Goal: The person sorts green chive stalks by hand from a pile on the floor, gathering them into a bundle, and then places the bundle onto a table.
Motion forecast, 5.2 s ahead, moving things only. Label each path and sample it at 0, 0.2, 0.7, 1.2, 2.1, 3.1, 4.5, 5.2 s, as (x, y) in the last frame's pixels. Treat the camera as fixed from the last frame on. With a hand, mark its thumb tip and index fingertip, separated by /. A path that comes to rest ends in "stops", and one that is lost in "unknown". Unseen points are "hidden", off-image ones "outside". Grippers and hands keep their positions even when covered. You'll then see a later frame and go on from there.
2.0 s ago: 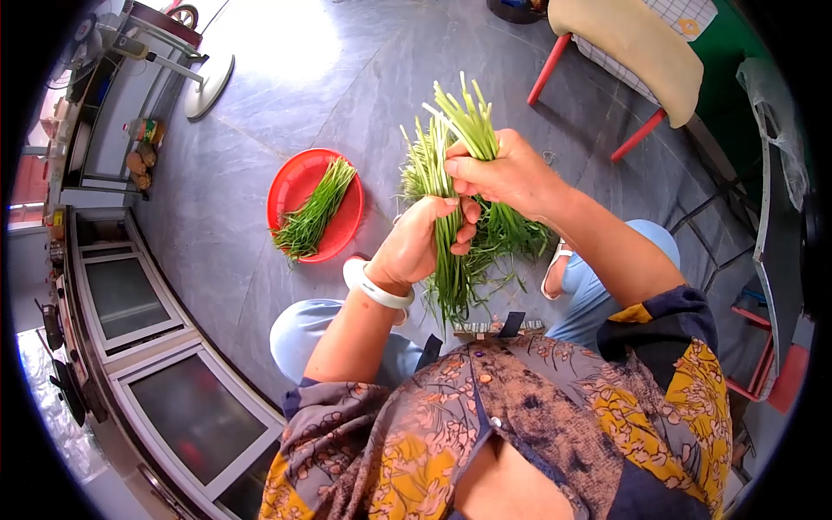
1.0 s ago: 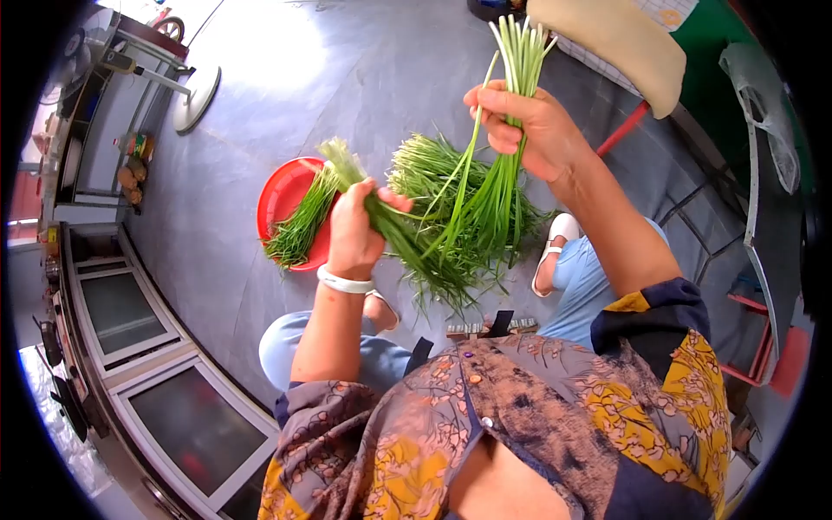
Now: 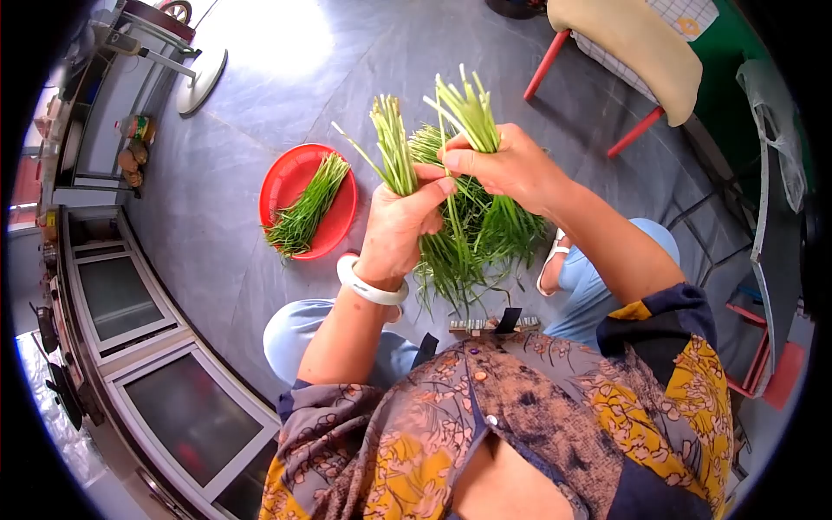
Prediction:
bunch of green chives: (419, 208) (416, 209) (419, 208) (422, 213) (345, 222) (413, 224) (393, 223) (409, 222)
bunch of green chives: (494, 162) (496, 171) (494, 176) (509, 132) (494, 195) (494, 184) (508, 170) (509, 149)
left hand: (444, 182)/(443, 175) (444, 182)/(443, 177) (446, 187)/(444, 182) (446, 191)/(445, 187) (363, 192)/(370, 193) (436, 208)/(444, 207) (419, 198)/(423, 198) (438, 202)/(439, 197)
right hand: (449, 160)/(444, 161) (454, 171)/(448, 172) (462, 181)/(461, 171) (481, 132)/(475, 132) (470, 211)/(469, 204) (454, 188)/(446, 196) (474, 191)/(478, 180) (467, 146)/(473, 150)

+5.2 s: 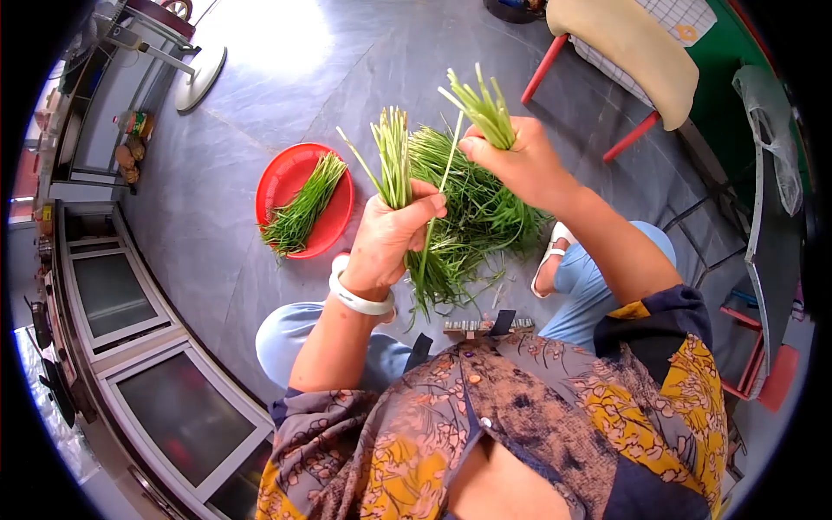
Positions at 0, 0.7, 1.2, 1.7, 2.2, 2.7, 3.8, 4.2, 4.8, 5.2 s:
bunch of green chives: (407, 218) (382, 218) (378, 217) (394, 217) (422, 209) (430, 223) (414, 226) (422, 224) (440, 230) (421, 221)
bunch of green chives: (507, 148) (530, 130) (500, 166) (486, 179) (480, 193) (534, 135) (581, 99) (503, 161) (483, 164) (499, 151)
left hand: (437, 200)/(438, 195) (406, 191)/(410, 191) (397, 185)/(403, 187) (413, 180)/(420, 182) (440, 173)/(448, 180) (456, 205)/(468, 214) (423, 204)/(443, 185) (427, 209)/(455, 190) (451, 211)/(466, 193) (416, 180)/(432, 177)
right hand: (467, 144)/(472, 149) (495, 128)/(505, 133) (478, 179)/(475, 180) (448, 189)/(445, 189) (450, 163)/(436, 174) (576, 52)/(569, 59) (577, 54)/(550, 51) (467, 161)/(450, 168) (442, 163)/(442, 172) (464, 129)/(459, 137)

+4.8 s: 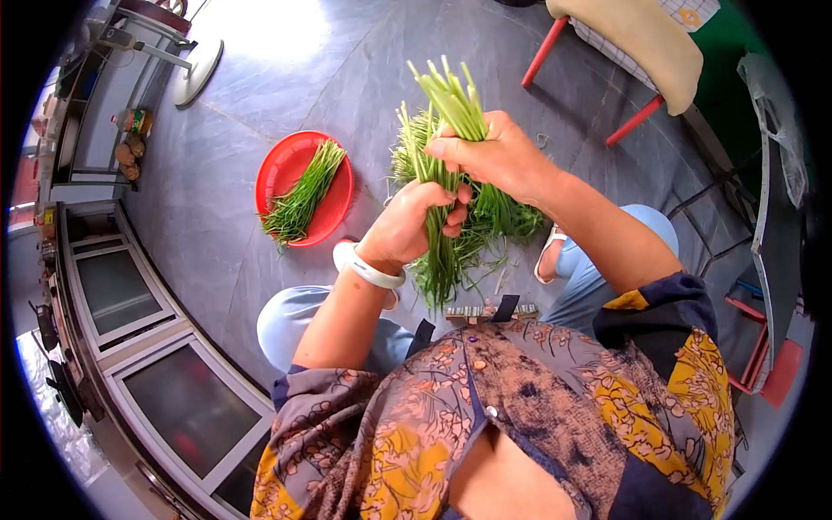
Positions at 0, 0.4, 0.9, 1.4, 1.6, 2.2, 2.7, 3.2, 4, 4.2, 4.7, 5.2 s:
bunch of green chives: (435, 214) (416, 205) (342, 217) (405, 185) (410, 184) (411, 185) (406, 186) (389, 197) (416, 193) (422, 195) (422, 203) (351, 185)
bunch of green chives: (478, 146) (494, 131) (587, 93) (507, 119) (490, 124) (481, 138) (486, 136) (547, 95) (494, 134) (496, 134) (494, 138) (538, 118)
left hand: (446, 194)/(462, 176) (410, 164)/(427, 160) (334, 182)/(340, 183) (434, 149)/(440, 146) (441, 156)/(445, 155) (437, 155)/(441, 157) (431, 160)/(433, 164) (407, 163)/(411, 166) (430, 166)/(446, 161) (433, 168)/(456, 168) (422, 153)/(446, 154) (372, 169)/(379, 172)
right hand: (435, 145)/(436, 155) (457, 109)/(453, 118) (590, 30)/(574, 33) (469, 95)/(462, 102) (448, 112)/(446, 122) (449, 144)/(451, 152) (458, 143)/(455, 137) (510, 82)/(514, 88) (472, 97)/(462, 118) (464, 106)/(460, 120) (453, 123)/(456, 133) (507, 81)/(491, 85)

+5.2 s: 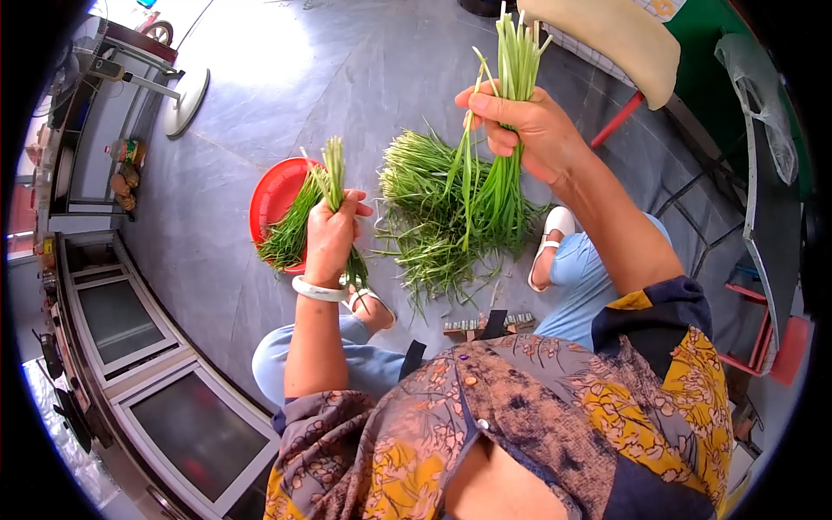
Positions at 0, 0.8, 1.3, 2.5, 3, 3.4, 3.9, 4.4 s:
bunch of green chives: (338, 212) (389, 214) (367, 222) (388, 233) (388, 233) (383, 236) (380, 239) (368, 234)
bunch of green chives: (510, 133) (464, 149) (514, 118) (447, 187) (454, 184) (458, 181) (508, 129) (481, 163)
left hand: (357, 195)/(365, 198) (420, 189)/(418, 179) (386, 198)/(390, 187) (409, 211)/(412, 204) (411, 213)/(417, 211) (407, 215)/(416, 216) (402, 217)/(411, 223) (379, 193)/(393, 194)
right hand: (475, 100)/(462, 105) (430, 146)/(427, 107) (481, 84)/(481, 73) (407, 187)/(413, 197) (418, 190)/(415, 198) (422, 193)/(419, 198) (462, 113)/(466, 115) (458, 178)/(447, 175)

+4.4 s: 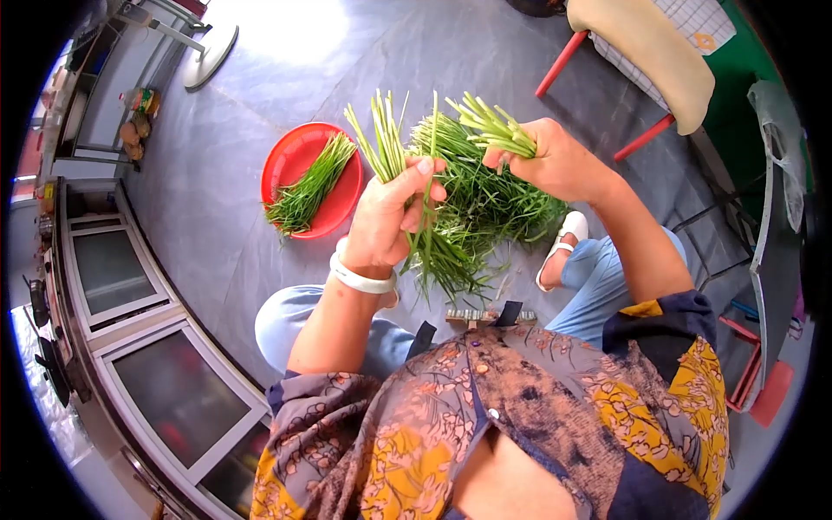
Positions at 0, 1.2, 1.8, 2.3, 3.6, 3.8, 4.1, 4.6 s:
bunch of green chives: (406, 201) (405, 197) (441, 202) (437, 212) (444, 199) (443, 193) (445, 189) (449, 203)
bunch of green chives: (528, 151) (520, 157) (542, 135) (586, 111) (511, 148) stops
left hand: (425, 161)/(437, 166) (425, 153)/(439, 156) (470, 180)/(484, 188) (463, 196)/(476, 208) (462, 185)/(473, 189) (464, 181)/(472, 189) (470, 175)/(475, 188) (450, 155)/(468, 161)
right hand: (503, 161)/(492, 157) (481, 163)/(471, 161) (560, 50)/(545, 59) (645, 41)/(637, 42) (474, 140)/(457, 147) (472, 135)/(458, 144) (466, 135)/(455, 137) (471, 123)/(471, 135)

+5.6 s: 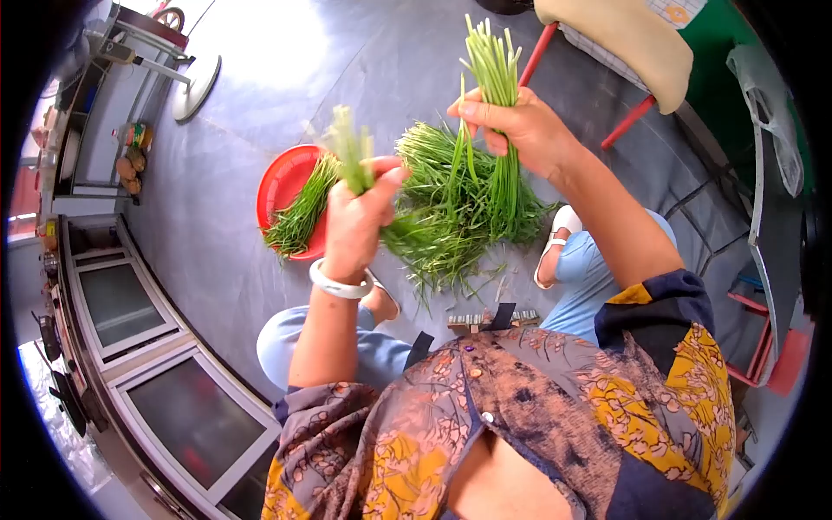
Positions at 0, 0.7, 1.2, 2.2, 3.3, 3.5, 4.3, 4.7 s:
bunch of green chives: (370, 205) (405, 205) (376, 217) (401, 212) (384, 216) (411, 218) (411, 227) (411, 227)
bunch of green chives: (503, 130) (488, 135) (507, 127) (479, 158) (481, 163) (466, 170) (555, 95) (558, 94)
left hand: (396, 174)/(401, 166) (433, 183)/(433, 175) (396, 189)/(401, 186) (424, 187)/(432, 189) (400, 178)/(410, 181) (428, 177)/(443, 181) (433, 202)/(444, 213) (433, 205)/(443, 207)
right hand: (463, 108)/(456, 116) (452, 135)/(451, 102) (468, 129)/(465, 128) (442, 166)/(440, 171) (441, 165)/(434, 164) (431, 145)/(428, 160) (619, 18)/(609, 22) (623, 18)/(613, 21)

